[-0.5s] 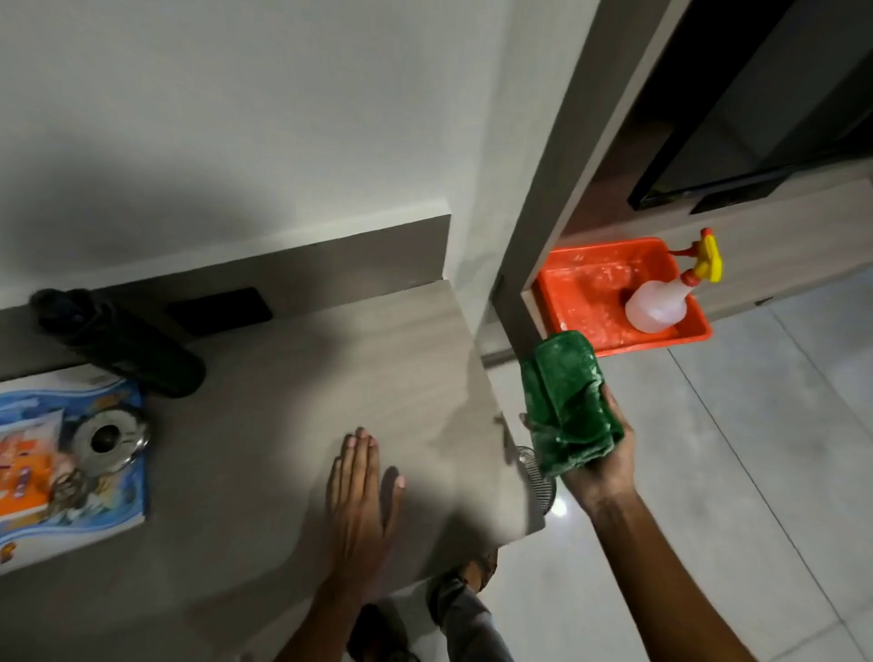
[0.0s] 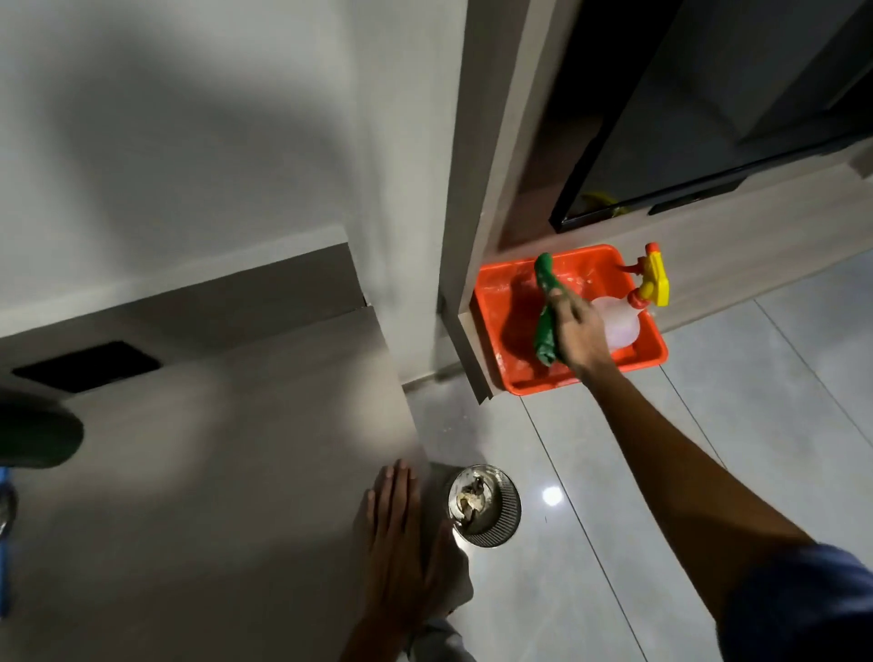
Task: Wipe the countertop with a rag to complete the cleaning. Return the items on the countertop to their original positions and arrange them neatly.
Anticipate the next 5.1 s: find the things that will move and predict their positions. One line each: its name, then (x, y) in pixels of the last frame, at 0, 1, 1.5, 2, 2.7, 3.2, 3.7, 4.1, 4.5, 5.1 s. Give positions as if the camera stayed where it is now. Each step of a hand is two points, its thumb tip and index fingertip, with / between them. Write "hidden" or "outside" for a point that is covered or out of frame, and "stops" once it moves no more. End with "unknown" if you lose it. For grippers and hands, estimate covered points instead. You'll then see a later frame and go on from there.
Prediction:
green rag: (547, 311) (530, 328) stops
dark green water bottle: (30, 431) (30, 431) (30, 431) outside (285, 339) (328, 323) stops
round steel ashtray: (5, 509) (5, 509) (5, 509) (5, 509) (5, 509) (5, 509) (5, 509) (5, 509) outside (84, 469)
left hand: (441, 520)/(412, 476) (323, 521)/(287, 475) (111, 610)/(94, 565) (110, 640)/(73, 593) (116, 640)/(81, 596) (116, 636)/(75, 592) (94, 635)/(73, 591) outside outside outside
right hand: (558, 291)/(551, 284) (369, 366)/(382, 322) outside/(44, 375) outside (199, 369)/(284, 310) (269, 349)/(332, 293) (287, 446)/(338, 409) outside/(10, 491) outside outside/(8, 440)

